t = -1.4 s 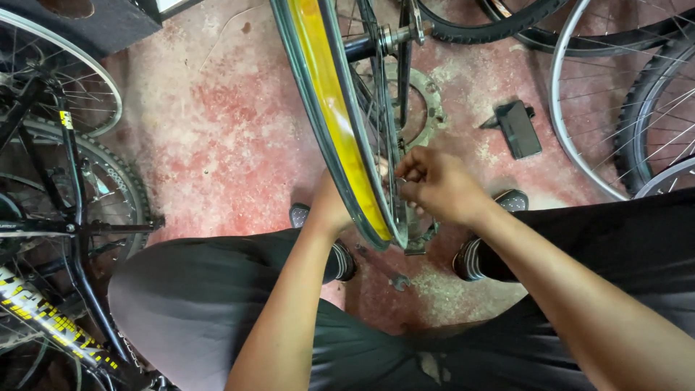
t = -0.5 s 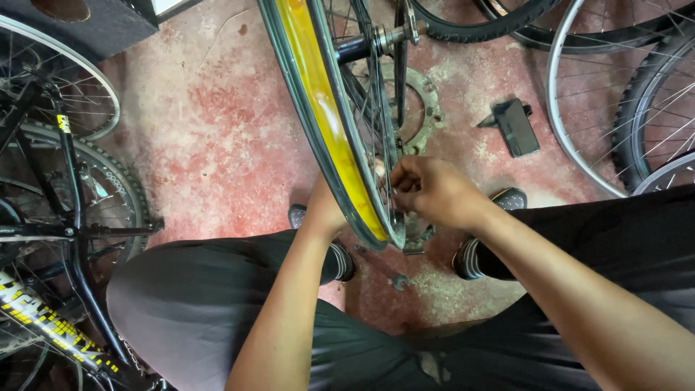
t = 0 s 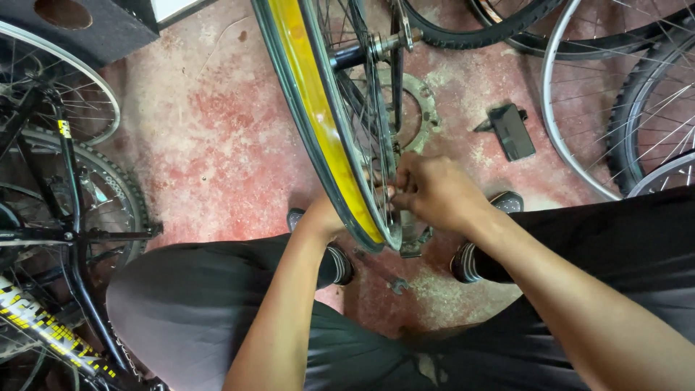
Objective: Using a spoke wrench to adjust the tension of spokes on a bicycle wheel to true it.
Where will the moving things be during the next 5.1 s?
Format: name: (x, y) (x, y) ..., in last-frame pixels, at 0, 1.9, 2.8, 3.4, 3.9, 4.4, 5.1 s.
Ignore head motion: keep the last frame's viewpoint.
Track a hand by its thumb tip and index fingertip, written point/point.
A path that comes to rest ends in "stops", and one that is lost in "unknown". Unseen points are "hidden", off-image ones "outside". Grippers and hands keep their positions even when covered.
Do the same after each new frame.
bicycle wheel with yellow rim tape: hidden (340, 114) (343, 115) (343, 116) (355, 119) (387, 97) (397, 87)
small metal spoke wrench: (392, 190) (408, 157) (403, 160) (400, 163) (415, 152) (444, 170) (448, 178)
right hand: (392, 204)/(404, 190) (409, 159)/(411, 149) (406, 166)/(405, 158) (405, 171)/(404, 164) (420, 156)/(419, 149) (445, 161)/(443, 153) (452, 169)/(453, 160)

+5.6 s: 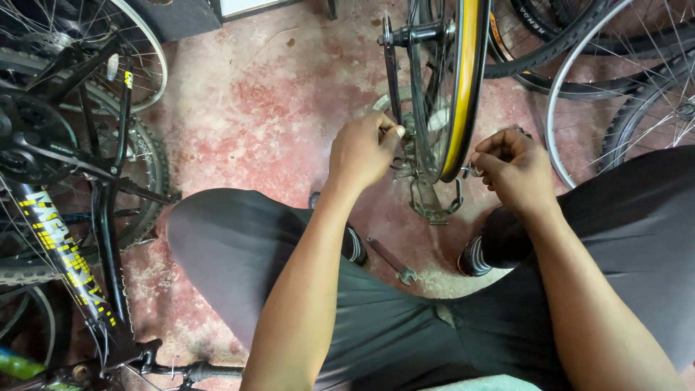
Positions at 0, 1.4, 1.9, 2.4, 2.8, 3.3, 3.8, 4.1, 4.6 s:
bicycle wheel with yellow rim tape: (452, 76) (449, 73) (441, 71) (433, 76) stops
small metal spoke wrench: (476, 168) (469, 172) (466, 175) (464, 178) (464, 179) hidden hidden hidden hidden
left hand: (396, 134)/(393, 137) (421, 187)/(417, 163) (441, 162)/(434, 155) (401, 131)/(411, 136) (407, 129)/(412, 146) (405, 127)/(411, 147) (409, 131)/(413, 150) stops
right hand: (479, 160)/(480, 154) (473, 162)/(473, 154) (468, 162)/(468, 157) (465, 166)/(466, 162) (464, 167)/(465, 163) (473, 178)/(468, 171) (470, 176)/(462, 163) stops

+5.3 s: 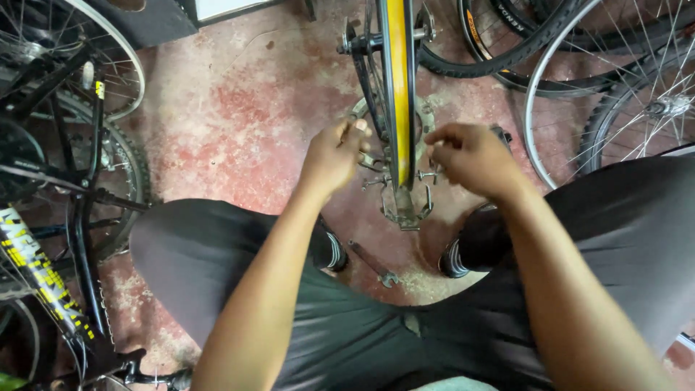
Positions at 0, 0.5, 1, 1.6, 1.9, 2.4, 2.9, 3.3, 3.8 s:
bicycle wheel with yellow rim tape: (395, 80) (379, 90) (335, 93) (345, 84) (360, 74) (367, 76) (369, 77) (367, 83) (362, 87)
small metal spoke wrench: (435, 164) (425, 141) (422, 134) (423, 134) (422, 134) (423, 139) (421, 143) stops
left hand: (362, 129)/(369, 141) (362, 109)/(368, 124) (363, 108)/(368, 114) (373, 121)/(373, 102) (375, 104)/(377, 92) (362, 93)/(369, 92) (380, 95)/(388, 91) (382, 119)/(393, 96) (378, 123)/(380, 107)
right hand: (437, 154)/(429, 146) (429, 130)/(420, 126) (429, 127)/(417, 121) (427, 128)/(416, 122) (427, 131)/(416, 126) (427, 137)/(417, 133) stops

